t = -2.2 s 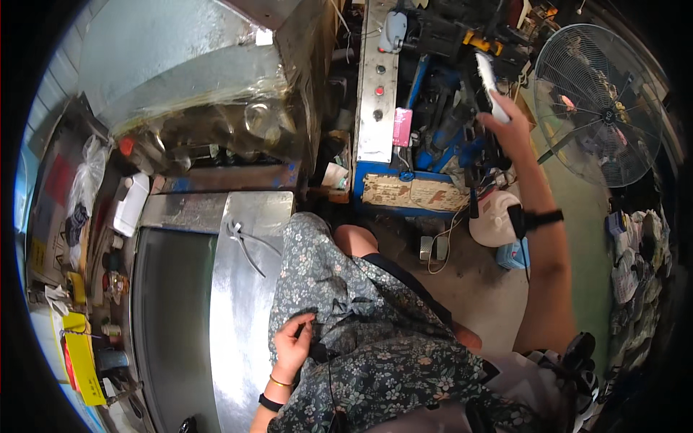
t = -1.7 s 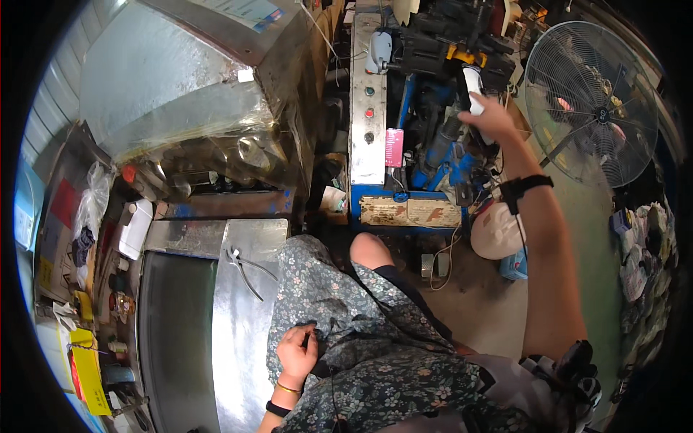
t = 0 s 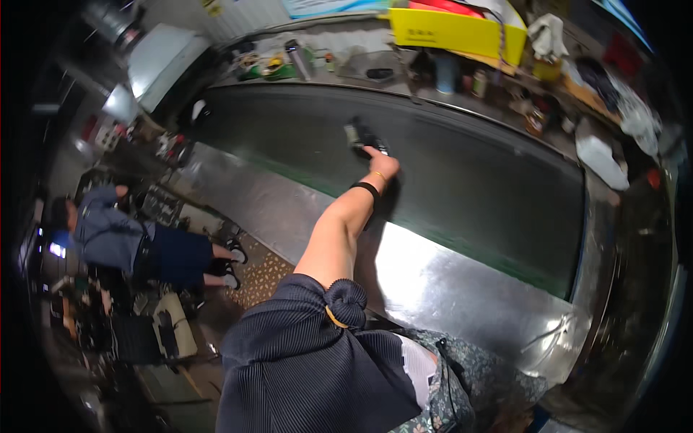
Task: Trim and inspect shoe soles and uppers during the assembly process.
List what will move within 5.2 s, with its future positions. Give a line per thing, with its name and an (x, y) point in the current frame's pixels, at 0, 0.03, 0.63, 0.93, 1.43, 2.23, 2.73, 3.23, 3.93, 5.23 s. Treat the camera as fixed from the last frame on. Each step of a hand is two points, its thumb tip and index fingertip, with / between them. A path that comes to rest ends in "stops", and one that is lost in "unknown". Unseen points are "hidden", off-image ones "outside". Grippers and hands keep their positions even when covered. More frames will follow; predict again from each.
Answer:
black shoe with white insole: (365, 139) (374, 137) outside outside outside (500, 424) (509, 422) (510, 417) (512, 410) (526, 350)
left hand: (387, 155)/(353, 149) (387, 156)/(353, 148) (493, 405)/(520, 386) (539, 395)/(528, 405) (510, 403)/(540, 383) (509, 394)/(524, 382) (533, 368)/(530, 361) (518, 379)/(505, 372) (494, 393)/(527, 365) (553, 405)/(546, 407)
right hand: (509, 413)/(509, 418) (512, 410)/(512, 416) (574, 410)/(583, 393) (519, 414)/(531, 408) (525, 399)/(536, 392) (503, 396)/(489, 388) (508, 398)/(516, 392) (510, 397)/(519, 390) (558, 374)/(547, 365) outside

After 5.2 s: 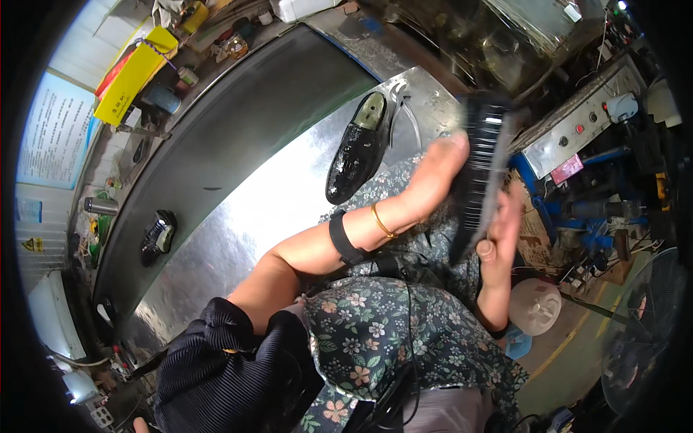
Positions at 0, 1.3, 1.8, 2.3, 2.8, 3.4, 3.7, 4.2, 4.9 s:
black shoe with white insole: (481, 173) (461, 69) stops
black shoe with white insole: (357, 149) (373, 237) (411, 250) (418, 253) (419, 250) (425, 252) (431, 253) (431, 255) (436, 255)
metal lasting pliers: (403, 111) (415, 109) (476, 279) (463, 278) (462, 261) (471, 259) (476, 273) (480, 257) (480, 255)
left hand: (456, 139)/(467, 150) (376, 238)/(398, 219) (426, 260)/(445, 229) (433, 260)/(434, 227) (436, 255)/(436, 228) (434, 257)/(430, 230) (440, 256)/(438, 228) (452, 254)/(444, 231) (455, 257)/(451, 237)
right hand: (484, 249)/(515, 184) (411, 127)/(418, 130) (470, 303)/(467, 299) (461, 301)/(460, 311) (453, 285)/(448, 300) (459, 278)/(452, 292) (465, 286)/(463, 302) (478, 274)/(471, 291) (481, 283)/(477, 293)

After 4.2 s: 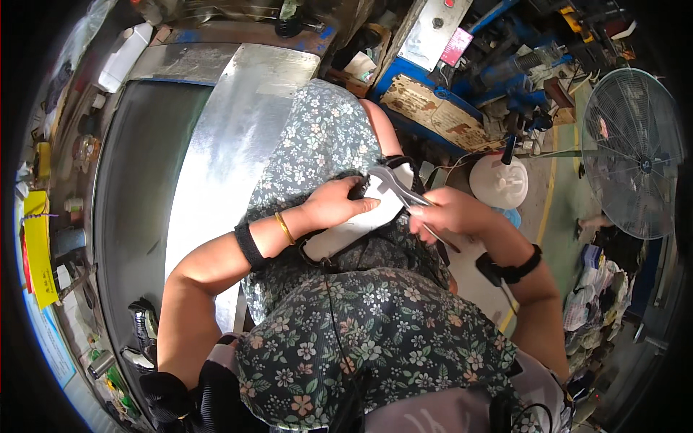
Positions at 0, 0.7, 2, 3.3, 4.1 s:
black shoe with white insole: (360, 214) (339, 213) (375, 215) (298, 186) (320, 179)
metal lasting pliers: (403, 195) (405, 192) (419, 196) (240, 143) (240, 143)
left hand: (376, 203)/(358, 183) (382, 204)/(369, 184) (399, 209)/(372, 174) (288, 162)/(282, 121) (337, 115)/(330, 115)
right hand: (412, 210)/(417, 228) (422, 216)/(425, 226) (429, 211)/(437, 215) (369, 148)/(370, 162) (341, 198)/(348, 152)

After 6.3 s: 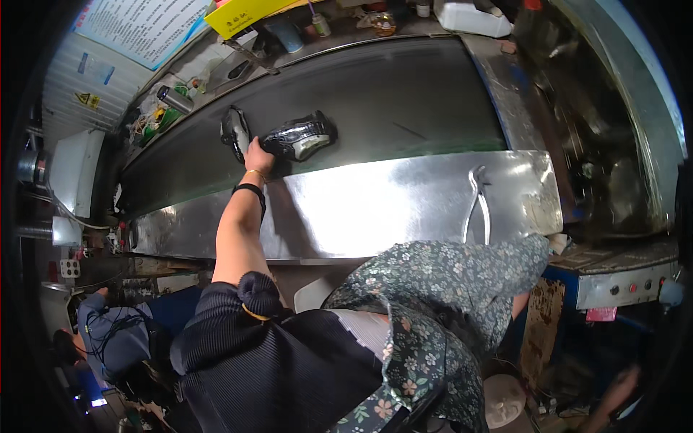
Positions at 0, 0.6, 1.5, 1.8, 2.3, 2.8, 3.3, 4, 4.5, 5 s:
black shoe with white insole: (297, 137) (355, 123) (534, 347) (531, 328) (523, 322) (514, 307) (520, 312) (483, 349) (480, 340) (488, 346)
metal lasting pliers: (478, 200) (478, 200) (478, 200) (478, 200) (478, 200) (478, 200) (478, 200) (478, 200) (488, 186) (492, 379)
left hand: (272, 151)/(259, 136) (346, 139)/(353, 141) (533, 288)/(541, 272) (529, 275)/(540, 259) (522, 279)/(530, 260) (520, 250)/(502, 244) (506, 239)/(505, 228) (464, 340)/(468, 333) (468, 335)/(484, 326) (475, 347)/(482, 339)
right hand: (619, 370)/(626, 363) (544, 297)/(547, 289) (517, 293)/(530, 282) (517, 309)/(508, 301) (506, 293)/(505, 301) (502, 286)/(509, 275) (499, 302)/(522, 279) (490, 326)/(492, 322) (472, 211)/(477, 207) (477, 388)/(470, 394)

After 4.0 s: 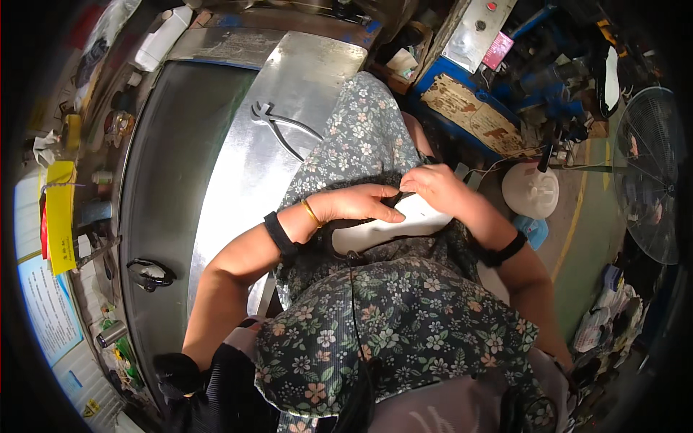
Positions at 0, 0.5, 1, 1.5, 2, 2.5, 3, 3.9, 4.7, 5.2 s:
black shoe with white insole: (610, 79) (610, 79) (610, 79) (610, 79) (610, 79) (610, 79) (610, 79) (610, 79) (611, 80) (335, 122)
black shoe with white insole: (390, 224) (384, 221) (396, 221) (396, 214) (391, 219) (396, 210) (392, 202) (362, 171) (246, 157) (230, 166)
metal lasting pliers: (279, 126) (270, 118) (461, 217) (443, 199) (460, 209) (420, 144) (275, 134) stops
left hand: (401, 221)/(404, 209) (400, 213)/(407, 189) (417, 213)/(422, 197) (416, 205)/(422, 189) (423, 199)/(410, 191) (388, 235)/(388, 182) (349, 251)/(348, 199) (349, 109)/(339, 102) (301, 219)/(293, 196) (298, 88)/(340, 82)
right hand: (406, 186)/(404, 180) (289, 143)/(292, 136) (464, 235)/(470, 243) (443, 217)/(452, 211) (454, 234)/(465, 234) (415, 168)/(424, 166) (372, 149)/(375, 152) (350, 80)/(341, 91) (600, 77)/(616, 72) (388, 197)/(418, 100)

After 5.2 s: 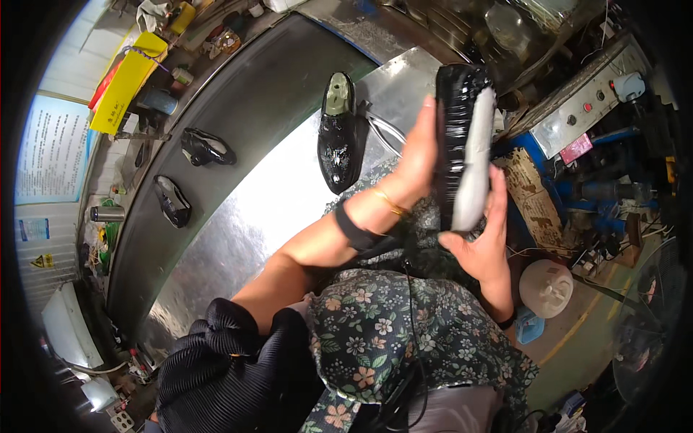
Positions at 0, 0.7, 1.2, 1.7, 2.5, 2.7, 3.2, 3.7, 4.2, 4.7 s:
black shoe with white insole: (466, 149) (475, 83) (471, 42) hidden hidden hidden hidden hidden hidden hidden
black shoe with white insole: (339, 132) (346, 132) (347, 214) (424, 170) (431, 226) (428, 222) (432, 220) (439, 228) (436, 225) (429, 231)
metal lasting pliers: (380, 127) (380, 127) (391, 114) (580, 177) (450, 237) (439, 222) (441, 233) (436, 251) (459, 245) (487, 214)
left hand: (435, 103)/(466, 118) (364, 135)/(325, 113) (327, 165)/(372, 177) (368, 174)/(412, 136) (411, 247)/(405, 207) (414, 244)/(400, 200) (410, 237)/(406, 207) (432, 224)/(416, 209) (425, 235)/(423, 199) (448, 220)/(435, 188)
right hand: (466, 230)/(520, 166) (504, 97)/(501, 94) (406, 134)/(419, 117) (555, 210)/(544, 210) (447, 264)/(460, 271) (444, 249)/(450, 267) (445, 262)/(454, 262) (438, 283)/(449, 278) (453, 271)/(459, 276) (470, 244)/(474, 255)

